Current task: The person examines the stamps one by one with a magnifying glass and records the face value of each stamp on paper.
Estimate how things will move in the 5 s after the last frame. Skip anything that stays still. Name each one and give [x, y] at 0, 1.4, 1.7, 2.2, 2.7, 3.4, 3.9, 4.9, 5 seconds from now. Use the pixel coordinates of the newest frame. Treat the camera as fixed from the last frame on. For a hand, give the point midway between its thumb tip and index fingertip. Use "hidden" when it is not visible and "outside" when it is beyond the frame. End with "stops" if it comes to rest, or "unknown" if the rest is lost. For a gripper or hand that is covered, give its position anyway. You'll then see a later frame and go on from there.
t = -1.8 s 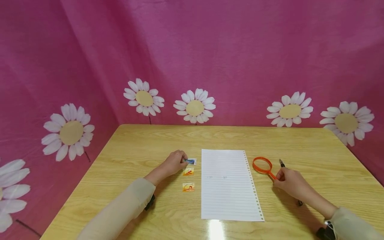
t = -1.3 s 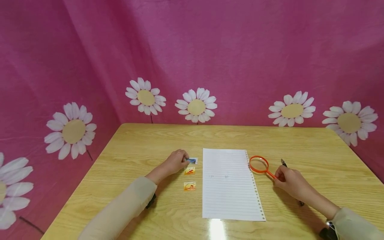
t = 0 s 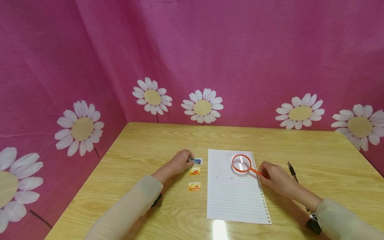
orange magnifying glass: [248, 167] [224, 162] [219, 162] [214, 161] [211, 162] [211, 163] [211, 162] [223, 162] [224, 162]
right hand: [259, 172] [236, 165] [231, 164] [226, 163] [224, 163] [223, 163] [223, 163] [236, 163] [237, 163]

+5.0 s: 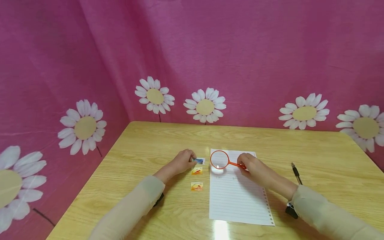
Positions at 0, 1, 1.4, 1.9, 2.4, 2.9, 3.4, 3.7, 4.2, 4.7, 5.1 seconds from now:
orange magnifying glass: [227, 162] [246, 166] [253, 166] [260, 167] [268, 168] [276, 169] [281, 170] [281, 169] [282, 169] [283, 171] [280, 173]
right hand: [240, 164] [258, 168] [264, 169] [272, 172] [279, 173] [285, 174] [292, 175] [291, 176] [293, 178] [292, 180] [288, 184]

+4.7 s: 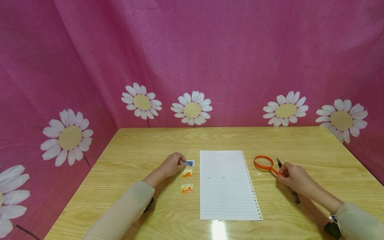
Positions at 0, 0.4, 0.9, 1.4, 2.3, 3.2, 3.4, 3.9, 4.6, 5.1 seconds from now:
orange magnifying glass: [269, 167] [266, 169] [262, 171] stops
left hand: [188, 162] [189, 162] [189, 162] [188, 162] [191, 165] [200, 190] [202, 197] [205, 204] stops
right hand: [277, 174] [274, 179] [268, 183] [267, 183] [269, 173] [276, 162] [276, 163] [277, 163] [276, 160] [283, 161]

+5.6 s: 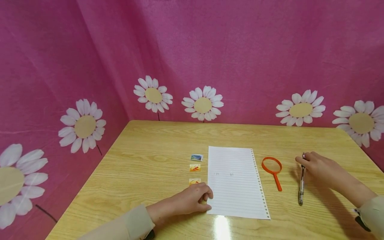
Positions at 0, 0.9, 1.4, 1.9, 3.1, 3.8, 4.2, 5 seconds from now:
black and clear pen: [302, 179] [317, 155] [316, 163] [304, 169] [271, 166] stops
right hand: [299, 164] [290, 158] [286, 163] [277, 169] [252, 169] stops

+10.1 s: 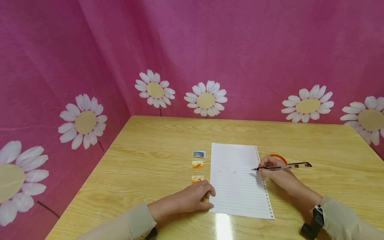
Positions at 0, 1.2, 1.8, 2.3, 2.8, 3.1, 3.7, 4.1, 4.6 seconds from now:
black and clear pen: [281, 167] [301, 168] [318, 170] [331, 174] [334, 172] [334, 172] [338, 170] [333, 168] [331, 180]
right hand: [259, 167] [274, 166] [288, 166] [298, 167] [302, 162] [301, 161] [304, 161] [306, 159] [314, 158]

